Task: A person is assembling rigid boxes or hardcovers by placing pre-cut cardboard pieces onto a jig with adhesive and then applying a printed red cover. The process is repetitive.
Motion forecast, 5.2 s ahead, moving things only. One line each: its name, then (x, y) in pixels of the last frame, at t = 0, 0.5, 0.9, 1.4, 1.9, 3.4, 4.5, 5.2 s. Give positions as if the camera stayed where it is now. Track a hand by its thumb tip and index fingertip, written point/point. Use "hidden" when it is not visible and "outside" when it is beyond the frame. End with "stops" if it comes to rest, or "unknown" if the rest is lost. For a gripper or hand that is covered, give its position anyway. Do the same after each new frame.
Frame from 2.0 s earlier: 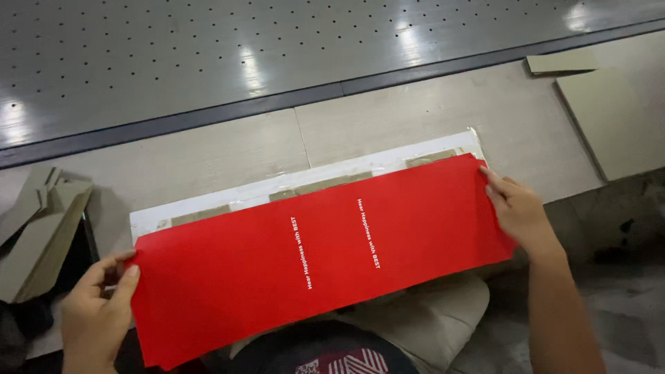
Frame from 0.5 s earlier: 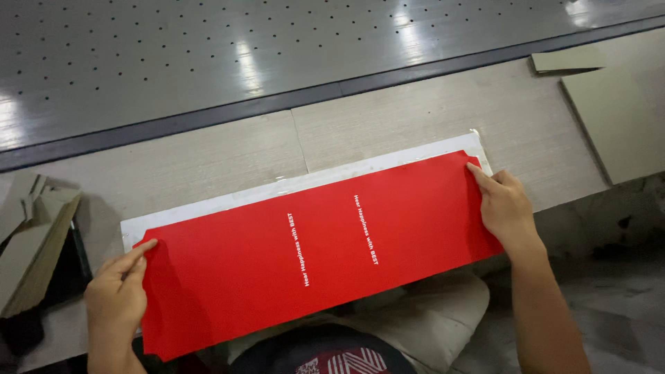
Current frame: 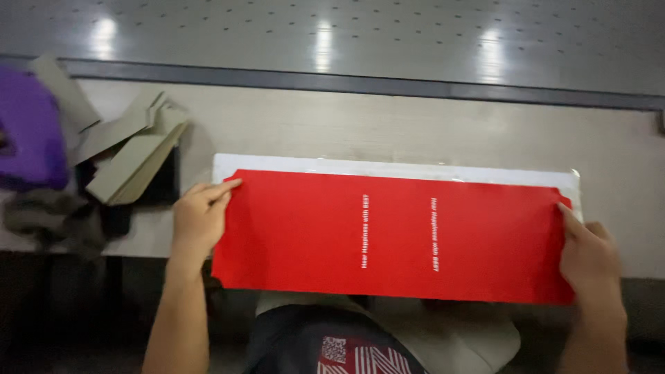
left hand: (225, 195)/(237, 181) (226, 193)/(239, 180) (226, 191)/(240, 180) (230, 191)/(241, 179) (232, 193)/(238, 179) (351, 202)/(334, 158) (290, 224)/(265, 184) (323, 239)/(306, 199)
right hand: (576, 236)/(563, 206) (577, 227)/(571, 202) (581, 225)/(575, 201) (579, 223)/(573, 202) (574, 223)/(573, 208) (372, 200)/(385, 165) (514, 226)/(550, 203) (466, 233)/(501, 201)

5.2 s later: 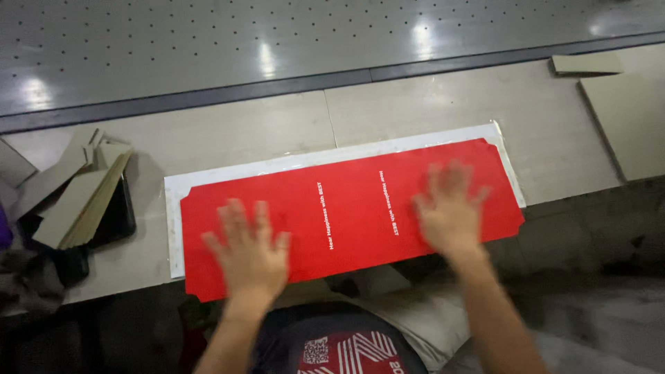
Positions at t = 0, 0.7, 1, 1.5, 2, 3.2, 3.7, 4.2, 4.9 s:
red printed cover sheet: (353, 213) (353, 213) (353, 213) (346, 219) (339, 179) (107, 4) stops
large grey cardboard panel: (630, 125) (630, 125) (630, 125) (630, 125) (630, 125) (630, 125) (616, 126) (565, 148) (437, 203)
left hand: (285, 238)/(260, 205) (305, 234)/(283, 201) (201, 244)/(163, 223) (216, 293)/(198, 274) (154, 242)/(137, 232) (230, 137)/(210, 88) (186, 226)/(181, 213) (170, 218)/(159, 200) (215, 227)/(209, 210)
right hand: (414, 201)/(434, 165) (389, 206)/(409, 170) (473, 184)/(505, 162) (464, 238)/(468, 221) (523, 177)/(518, 175) (527, 106)/(550, 86) (597, 143)/(625, 132) unknown

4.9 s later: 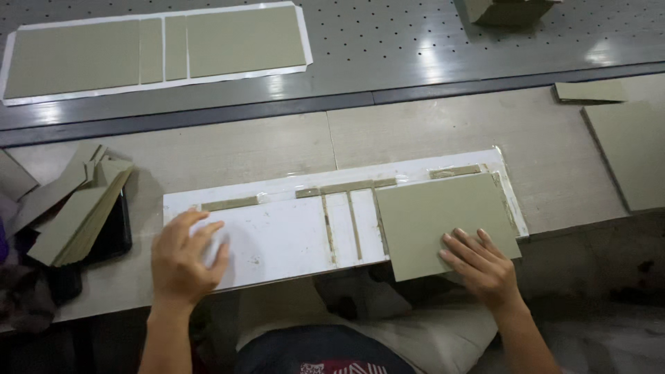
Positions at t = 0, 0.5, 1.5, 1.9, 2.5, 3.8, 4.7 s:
large grey cardboard panel: (632, 154) (632, 154) outside (272, 272) (264, 250) (270, 246) (270, 246)
thick stack of cardboard panels: (507, 11) (507, 11) (507, 11) (507, 11) (507, 11) (507, 11) outside
left hand: (222, 241)/(218, 224) (268, 249)/(264, 229) (214, 247)/(212, 233) (176, 325)/(177, 287) (254, 305)/(264, 271) (267, 123)/(259, 104) (259, 10)/(257, 23)
right hand: (455, 260)/(441, 254) (457, 251)/(439, 249) (661, 170)/outside (296, 332)/(283, 311) (277, 311)/(270, 305) (404, 15)/outside outside/(346, 10)

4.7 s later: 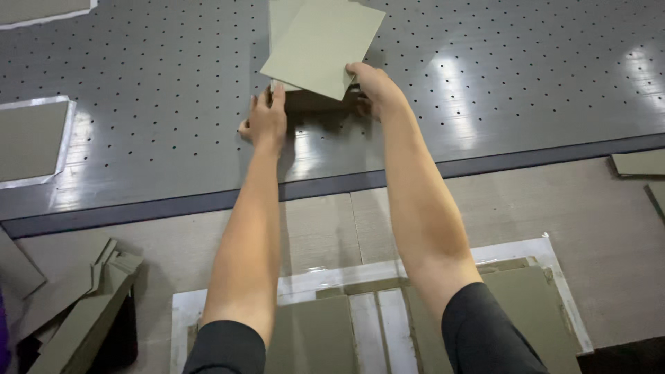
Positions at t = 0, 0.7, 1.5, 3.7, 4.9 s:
thick stack of cardboard panels: (320, 54) (370, 113) outside outside outside
narrow cardboard spine strip: (71, 335) (71, 335) hidden (176, 334) (407, 330)
left hand: (277, 85)/(275, 90) (218, 102)/(237, 95) (182, 310)/(181, 261) outside (410, 342)/(411, 316)
right hand: (350, 68)/(370, 74) (395, 121)/(387, 132) outside outside outside/(417, 349)

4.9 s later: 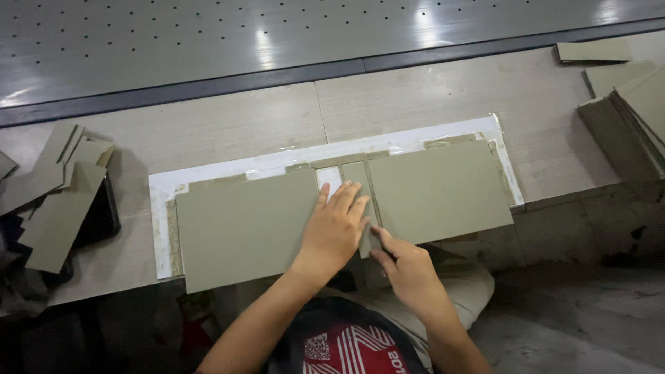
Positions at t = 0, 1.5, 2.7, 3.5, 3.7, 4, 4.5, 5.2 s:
narrow cardboard spine strip: (64, 218) (64, 218) (82, 216) (325, 204) (334, 208) stops
left hand: (365, 220)/(366, 198) (355, 210)/(352, 167) (66, 259)/(61, 239) (327, 229)/(326, 215) (338, 230)/(334, 215) (337, 237)/(333, 221) (352, 254)/(331, 210) (344, 269)/(333, 202)
right hand: (373, 255)/(373, 229) (401, 295)/(398, 271) (455, 261)/(453, 255) (419, 243)/(425, 237) (418, 245)/(421, 244) (424, 243)/(422, 245) (422, 242)/(426, 237) (419, 238)/(424, 235)

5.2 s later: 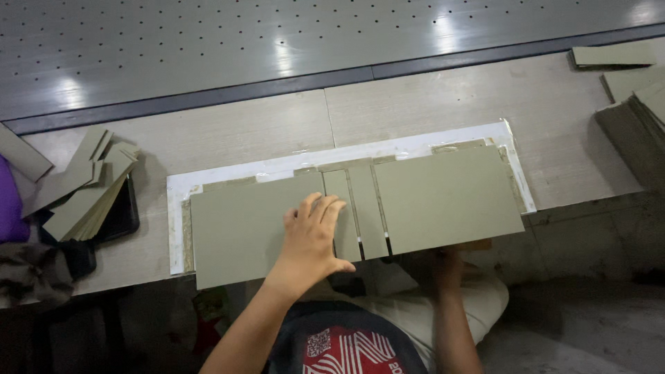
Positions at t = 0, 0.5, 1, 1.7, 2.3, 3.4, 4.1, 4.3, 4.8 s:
left hand: (351, 273)/(341, 206) (352, 292)/(341, 212) (354, 313)/(355, 299) (318, 293)/(338, 269) (288, 274)/(282, 264) (251, 323)/(240, 315) (313, 235)/(289, 196) stops
right hand: (432, 246)/(437, 243) (403, 254)/(411, 236) (381, 284)/(381, 258) (355, 277)/(352, 266) (401, 252)/(390, 248) (380, 325)/(366, 310) (392, 187)/(417, 163) stops

